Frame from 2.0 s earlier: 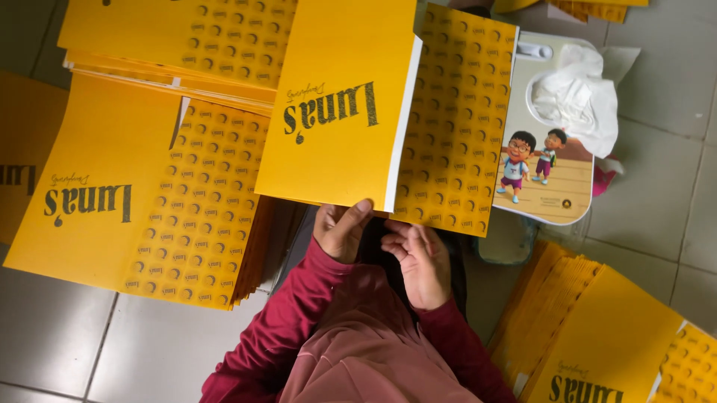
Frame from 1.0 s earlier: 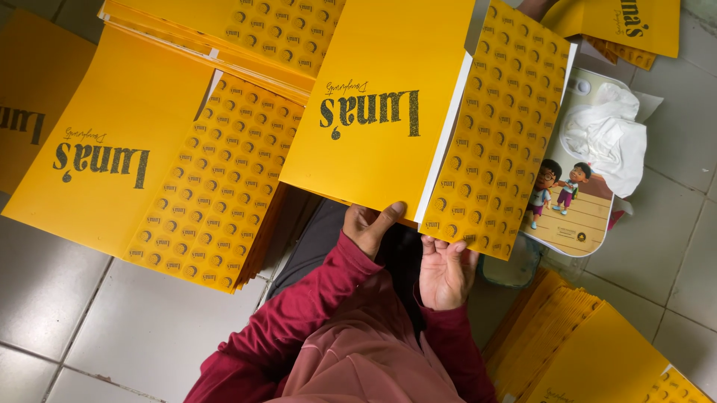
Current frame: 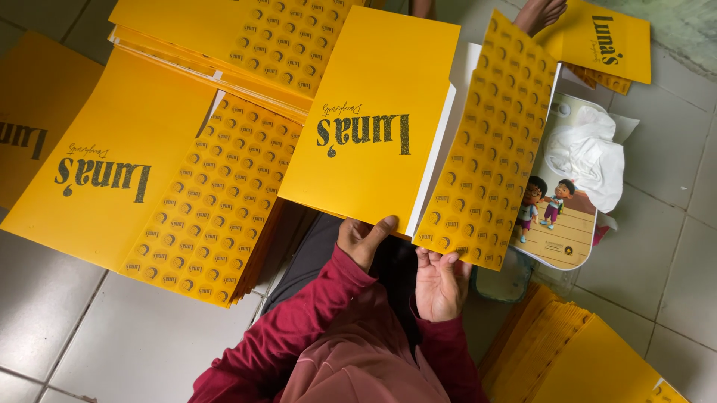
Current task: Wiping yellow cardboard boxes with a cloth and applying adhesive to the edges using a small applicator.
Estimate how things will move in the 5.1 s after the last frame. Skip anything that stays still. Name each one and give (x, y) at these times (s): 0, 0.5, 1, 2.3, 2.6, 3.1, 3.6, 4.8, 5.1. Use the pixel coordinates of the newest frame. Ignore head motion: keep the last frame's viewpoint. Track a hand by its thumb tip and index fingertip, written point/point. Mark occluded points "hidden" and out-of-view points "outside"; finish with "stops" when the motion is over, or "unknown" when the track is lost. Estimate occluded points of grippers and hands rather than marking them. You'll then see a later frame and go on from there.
left hand: (394, 217)/(391, 201) (394, 217)/(392, 205) (395, 217)/(393, 208) (394, 217)/(393, 209) (398, 215)/(397, 206) (416, 170)/(423, 146) (422, 153)/(425, 141) (421, 188)/(430, 143) (422, 201)/(429, 149)
right hand: (453, 255)/(469, 241) (447, 249)/(463, 230) (444, 240)/(459, 223) (409, 221)/(405, 221) (412, 217)/(407, 220) (415, 219)/(411, 230) (409, 224)/(404, 232) (412, 230)/(408, 224) (413, 231)/(408, 225)

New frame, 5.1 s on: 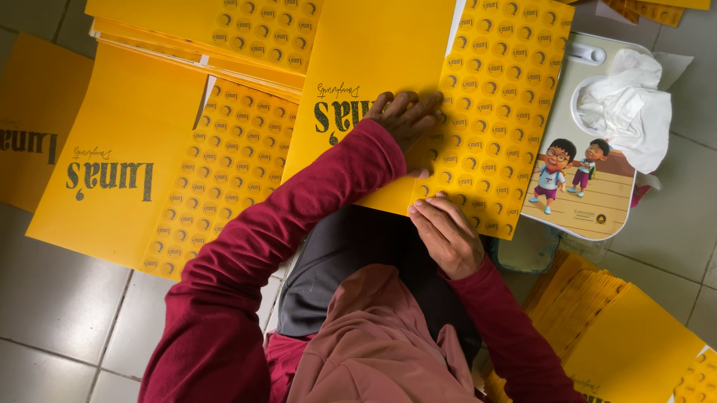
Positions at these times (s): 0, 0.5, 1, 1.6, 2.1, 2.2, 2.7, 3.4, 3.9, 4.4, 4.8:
yellow Luna's cardboard box: (428, 106) (419, 99) (430, 85) (428, 88) stops
crumpled white cloth: (636, 123) (636, 123) (517, 143) (435, 173) (443, 121) (445, 111) (461, 49) (453, 81) (451, 102) (463, 23) (433, 149)
left hand: (427, 180)/(432, 121) (425, 182)/(433, 120) (437, 166)/(444, 103) (443, 134)/(439, 103) (435, 109)/(443, 97) (435, 106)/(440, 91) (425, 91)/(443, 58) (421, 100)/(441, 63) (440, 104)/(449, 72) (423, 98)/(433, 57) (433, 110)/(453, 76)
right hand: (414, 217)/(409, 211) (551, 157)/(577, 142) (514, 184)/(519, 182) (419, 206)/(419, 185) (432, 153)/(431, 146) (433, 144)/(432, 139) (448, 90)/(448, 95) (441, 124)/(435, 128) (440, 141)/(438, 150) (454, 49)/(445, 49) (434, 179)/(423, 172)

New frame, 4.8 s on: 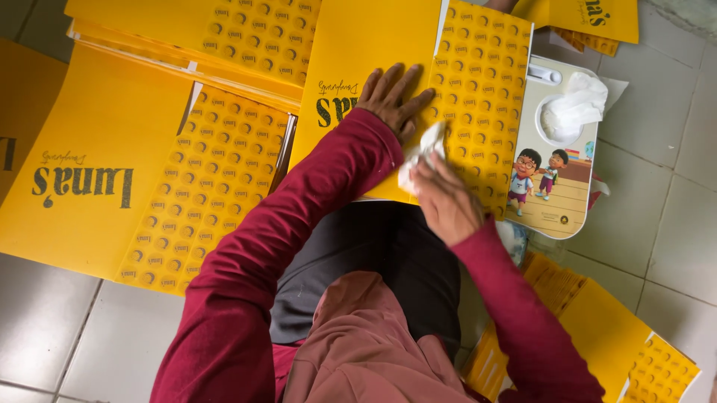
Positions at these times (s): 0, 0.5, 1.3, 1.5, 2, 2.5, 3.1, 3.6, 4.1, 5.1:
crumpled white cloth: (421, 157) (423, 156) (421, 178) (426, 142) (447, 48) (435, 123) (438, 110) (444, 40) (418, 182) (427, 138)
left hand: (418, 121)/(435, 91) (432, 132)/(434, 87) (434, 132)/(433, 88) (427, 116)/(434, 87) (424, 107)/(423, 73) (421, 103)/(429, 76) (422, 109)/(426, 73) (379, 76)/(388, 54) (392, 95)/(396, 82) (397, 146)/(400, 108)
right hand: (421, 185)/(410, 178) (422, 187)/(413, 170) (415, 209)/(411, 193) (420, 172)/(413, 162) (440, 87)/(428, 68) (435, 159)/(416, 153) (432, 145)/(425, 154) (441, 74)/(426, 52) (412, 215)/(408, 197) (422, 170)/(414, 151)

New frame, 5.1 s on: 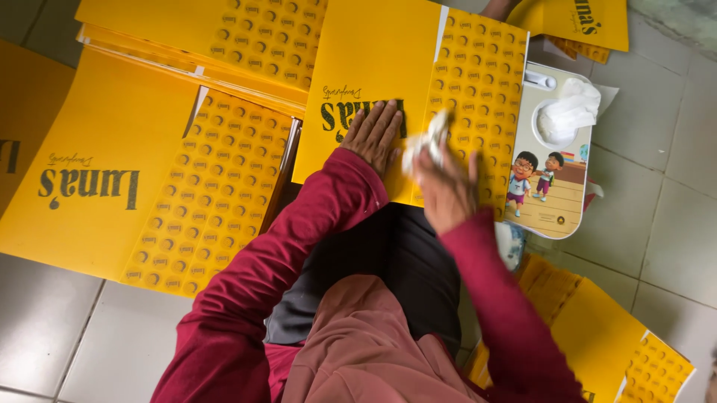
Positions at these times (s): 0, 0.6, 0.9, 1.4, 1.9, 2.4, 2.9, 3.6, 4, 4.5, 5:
yellow Luna's cardboard box: (411, 106) (410, 102) (411, 106) (327, 138) (181, 229) (163, 185) (144, 178) stops
yellow Luna's cardboard box: (611, 353) (611, 353) (611, 353) (611, 353) (611, 353) (611, 353) (611, 353) (615, 384) (669, 301) (417, 174) (394, 151)
crumpled white cloth: (427, 143) (455, 32) (580, 100) (546, 153) (546, 153) (546, 153) (546, 153) (546, 153) (546, 153) (546, 153) hidden
left hand: (397, 152)/(400, 114) (398, 143)/(399, 110) (306, 156)/(276, 121) (177, 216)/(204, 218) (85, 302)/(61, 300) (104, 244)/(43, 263) (281, 241)/(262, 207) (514, 339)/(510, 328) (500, 259)/(517, 239) (324, 160)/(326, 121) (353, 218)/(353, 171)
right hand: (423, 175)/(415, 156) (459, 58)/(441, 47) (585, 111)/(605, 100) (552, 213)/(546, 216) (265, 280)/(272, 243) (248, 254)/(274, 208) (387, 285)/(388, 258) (519, 364)/(543, 350) outside (473, 242)/(506, 216) (449, 243)/(445, 234)

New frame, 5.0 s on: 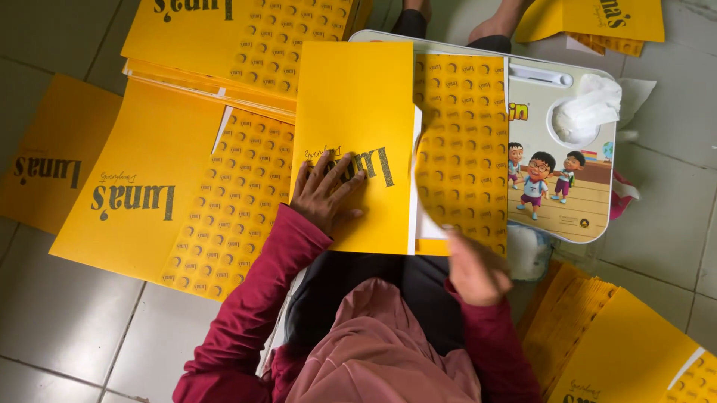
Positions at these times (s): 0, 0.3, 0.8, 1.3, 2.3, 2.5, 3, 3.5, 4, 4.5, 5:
yellow Luna's cardboard box: (398, 151) (402, 154) (405, 156) (400, 149) (405, 147) (404, 147) (407, 143) (403, 145) (413, 139) (447, 119) (437, 122)
left hand: (365, 218)/(364, 174) (381, 206)/(376, 176) (447, 145)/(440, 146) (420, 138)/(419, 146) (439, 159)/(432, 167) (434, 141)/(433, 149) (435, 109)/(439, 112) (434, 127)/(434, 125) (442, 79)/(445, 75) (414, 219)/(434, 165) (384, 243)/(391, 232)
right hand: (456, 239)/(452, 230) (560, 251)/(554, 242) (411, 261)/(422, 243) (415, 247)/(405, 233) (443, 215)/(427, 204) (444, 216)/(427, 204) (447, 215)/(428, 201) (444, 220)/(423, 208) (554, 196)/(586, 174) (648, 231)/(706, 228) (582, 271)/(584, 253)

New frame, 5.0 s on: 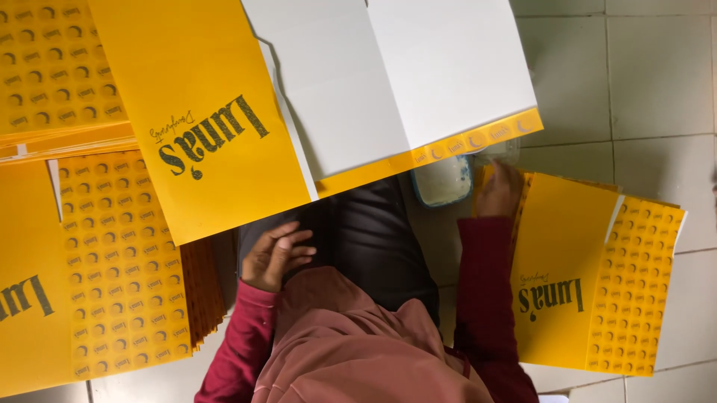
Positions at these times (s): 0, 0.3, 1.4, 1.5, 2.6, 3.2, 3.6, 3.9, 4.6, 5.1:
small glue applicator stick: hidden hidden (451, 174) (438, 184) (303, 192) (272, 201) (266, 191) (278, 224) (256, 151) (278, 185)
left hand: (286, 241)/(293, 224) (264, 228)/(281, 218) (275, 231)/(281, 219) (277, 233)/(283, 219) (288, 198)/(297, 203) (288, 199)/(301, 204) (286, 196)/(300, 196) (299, 204)/(308, 203) (295, 201)/(306, 201) (289, 201)/(299, 200)
right hand: (496, 177)/(492, 159) (474, 166)/(468, 163) (469, 170)/(467, 167) (450, 178)/(449, 178) (332, 191)/(330, 191) (296, 197)/(286, 201) (290, 187)/(282, 194) (300, 221)/(289, 228) (277, 140)/(265, 152) (300, 175)/(290, 184)

